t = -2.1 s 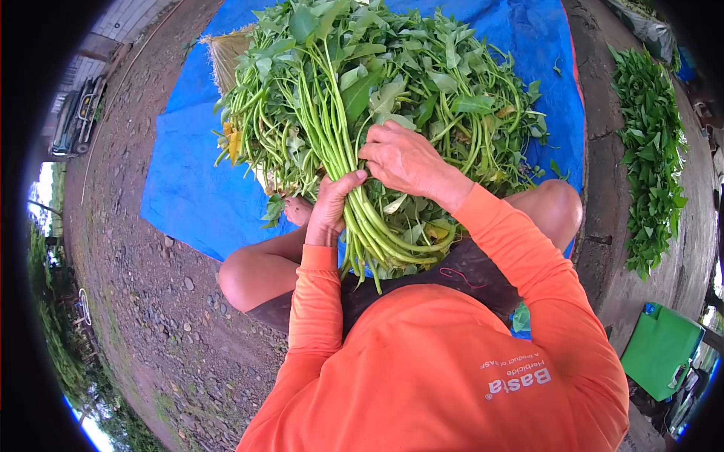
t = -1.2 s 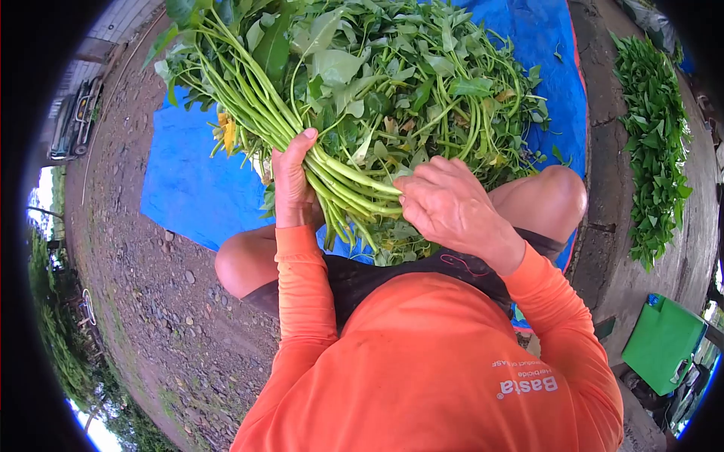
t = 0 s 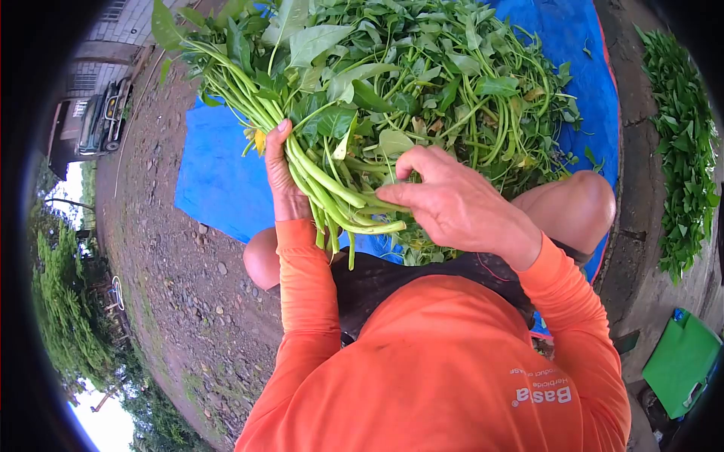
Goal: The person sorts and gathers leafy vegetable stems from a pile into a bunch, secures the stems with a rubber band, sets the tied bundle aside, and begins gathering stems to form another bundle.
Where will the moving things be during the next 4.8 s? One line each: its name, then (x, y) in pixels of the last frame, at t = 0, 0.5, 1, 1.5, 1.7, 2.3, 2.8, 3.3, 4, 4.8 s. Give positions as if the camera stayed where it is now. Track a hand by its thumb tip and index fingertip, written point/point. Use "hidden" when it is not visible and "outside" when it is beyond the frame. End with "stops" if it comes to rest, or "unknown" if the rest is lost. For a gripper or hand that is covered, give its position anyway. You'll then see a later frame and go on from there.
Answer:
bunch of leafy green stems: (275, 119) (246, 137) (264, 144) (302, 129) (317, 122) (342, 137) (344, 137) (352, 135) (312, 130) (317, 145)
green stem with yellow leaf: hidden hidden (532, 99) (503, 48) (485, 28) (453, 68) (377, 24) (365, 120) hidden hidden
left hand: (281, 120)/(297, 102) (257, 129)/(264, 124) (276, 137)/(283, 135) (325, 134)/(327, 131) (346, 137)/(345, 134) (367, 150)/(370, 146) (371, 150)/(374, 147) (374, 148)/(380, 145) (349, 146)/(340, 136) (351, 153)/(351, 152)
right hand: (418, 203)/(398, 194) (445, 248)/(448, 236) (512, 116)/(513, 117) (517, 76)/(515, 70) (502, 72)/(504, 57) (481, 80)/(469, 88) (424, 85)/(429, 70) (394, 160)/(396, 154) (462, 184)/(467, 172) (474, 101)/(471, 98)

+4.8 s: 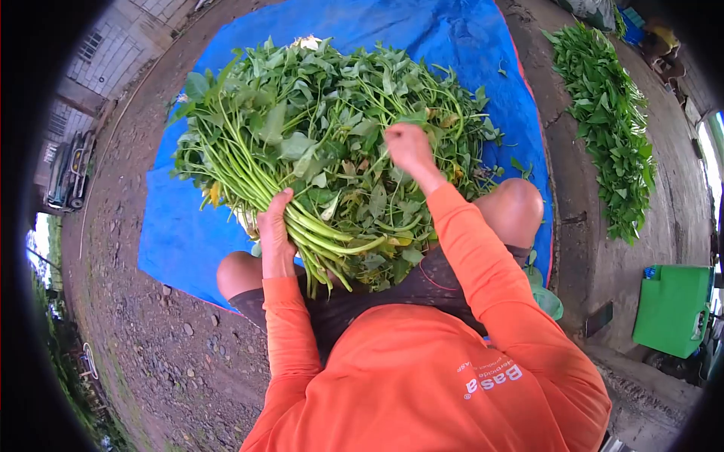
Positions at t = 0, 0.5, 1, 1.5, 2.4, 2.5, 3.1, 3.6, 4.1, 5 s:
bunch of leafy green stems: (260, 186) (280, 178) (274, 177) (286, 183) (298, 179) (294, 177) (255, 28) (402, 202) (369, 245) (376, 256)
single leafy green stem: hidden (411, 121) (346, 71) (286, 176) hidden hidden hidden hidden hidden hidden
left hand: (288, 190)/(288, 191) (302, 183)/(303, 184) (300, 184)/(301, 183) (303, 189)/(307, 184) (321, 195)/(321, 187) (319, 192)/(318, 184) (225, 105)/(207, 81) (361, 195)/(367, 183) (362, 271)/(357, 239) (333, 256)/(329, 246)
right hand: (385, 134)/(385, 133) (414, 130)/(419, 130) (372, 111)/(376, 95) (316, 203)/(309, 192) (344, 216)/(344, 211) (340, 218)/(343, 216) (417, 213)/(416, 191) (368, 152)/(371, 135) (375, 249)/(375, 227) (337, 283)/(316, 241)

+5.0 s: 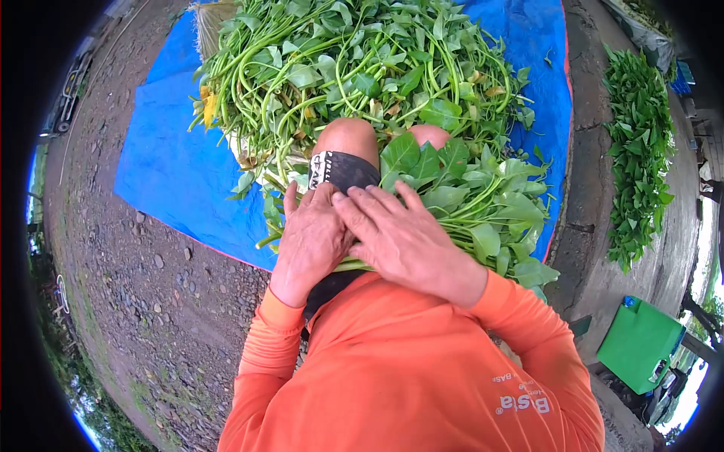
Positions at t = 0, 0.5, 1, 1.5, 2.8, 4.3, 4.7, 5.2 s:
bunch of leafy green stems: (413, 226) (397, 235) (405, 236) (426, 247) (432, 251) (413, 233) (424, 236) (411, 221)
left hand: (357, 214)/(353, 200) (368, 217)/(366, 200) (382, 208)/(360, 215) (425, 226)/(431, 234) (432, 240)/(414, 242) (410, 198)/(429, 162) (400, 201)/(446, 183) (362, 176)/(373, 128)
right hand: (359, 249)/(346, 195) (359, 237)/(354, 181) (395, 231)/(398, 218) (408, 222)/(408, 214) (436, 275)/(436, 267) (422, 280)/(414, 265) (429, 94)/(413, 87) (437, 216)/(426, 191)

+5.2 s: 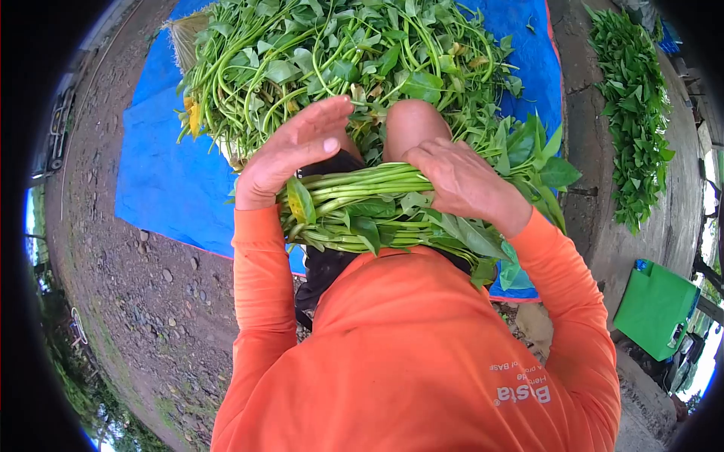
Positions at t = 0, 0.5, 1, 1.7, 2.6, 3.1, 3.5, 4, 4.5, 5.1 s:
bunch of leafy green stems: (402, 198) (402, 196) (395, 197) (403, 195) (425, 202) (450, 201) (437, 184) (457, 208) (450, 219) (424, 203)
left hand: (339, 155)/(349, 108) (369, 203)/(373, 160) (340, 220)/(354, 205) (376, 224)/(368, 212) (337, 210)/(330, 210) (390, 195)/(382, 117) (394, 208)/(390, 174) (397, 237)/(399, 190) (390, 263)/(394, 213) (326, 256)/(324, 214)
right hand: (427, 189)/(413, 164) (431, 188)/(410, 162) (430, 189)/(406, 161) (423, 187)/(407, 162) (411, 222)/(414, 164) (416, 230)/(417, 172) (420, 195)/(411, 156) (465, 210)/(455, 187) (561, 207)/(571, 168) (355, 263)/(348, 213)

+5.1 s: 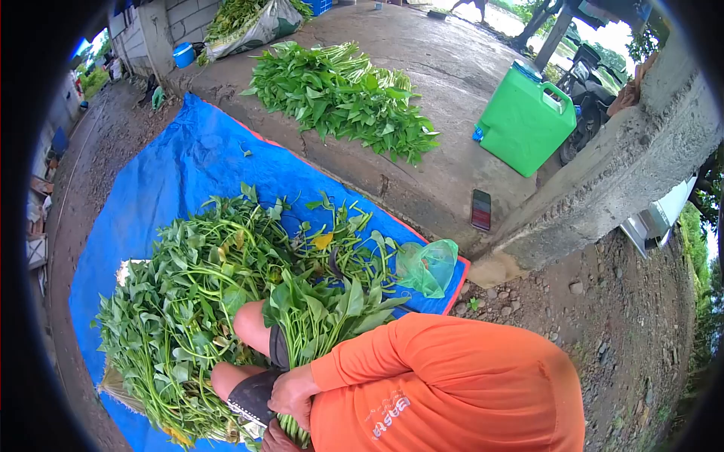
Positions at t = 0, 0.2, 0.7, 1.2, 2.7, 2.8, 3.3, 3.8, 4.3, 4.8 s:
bunch of leafy green stems: (303, 356) (303, 356) (289, 350) (275, 354) (296, 403) (294, 405) (289, 404) stops
left hand: (301, 436)/(271, 421) (302, 436)/(270, 418) (261, 429)/(236, 404) (247, 413)/(218, 394) (317, 374)/(285, 365) (318, 375)/(282, 362) (319, 367)/(275, 355) (321, 368)/(281, 359) stops
right hand: (316, 423)/(286, 405) (315, 421)/(284, 404) (276, 399)/(256, 390) (270, 390)/(243, 373) (292, 316)/(284, 313) (301, 332)/(294, 329) (284, 352)/(278, 347) (286, 339)/(281, 338) (293, 338)/(293, 333) (302, 334)/(289, 330)

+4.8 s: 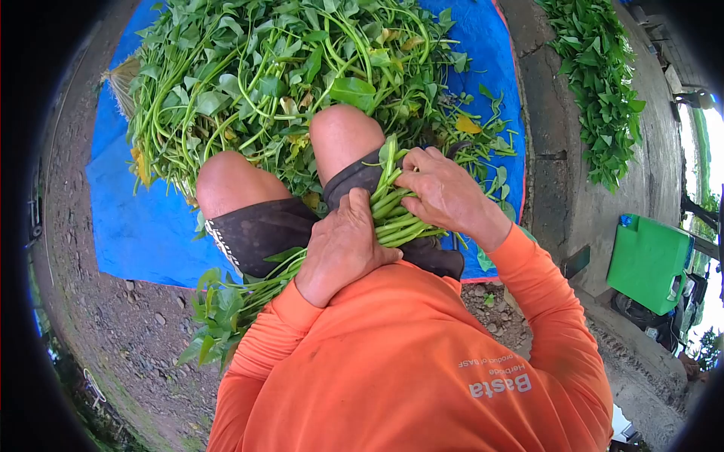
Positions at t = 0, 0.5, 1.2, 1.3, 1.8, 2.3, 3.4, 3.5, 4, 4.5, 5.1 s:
bunch of leafy green stems: (322, 251) (320, 250) (318, 234) (308, 226) (390, 212) (293, 213) (392, 227) (399, 224) (414, 237) (383, 227) (365, 226)
curved dark sickle: hidden hidden hidden (466, 207) (466, 207) hidden (547, 178) (536, 179) (468, 171) (474, 172) (533, 181)
left hand: (393, 253)/(362, 201) (385, 242)/(356, 212) (359, 206)/(359, 181) (345, 199)/(348, 168) (429, 211)/(391, 122) (337, 162)/(333, 123) (441, 214)/(439, 191) (447, 215)/(445, 193) (471, 228)/(470, 192) (434, 212)/(428, 174) (422, 197)/(415, 180)
right hand: (412, 200)/(403, 182) (421, 188)/(398, 151) (445, 172)/(475, 83) (455, 171)/(458, 119) (410, 147)/(418, 106) (443, 155)/(447, 145) (536, 242)/(525, 221) (539, 258)/(537, 228) (492, 221)/(496, 203) (470, 201)/(480, 195) (431, 159)/(435, 130)

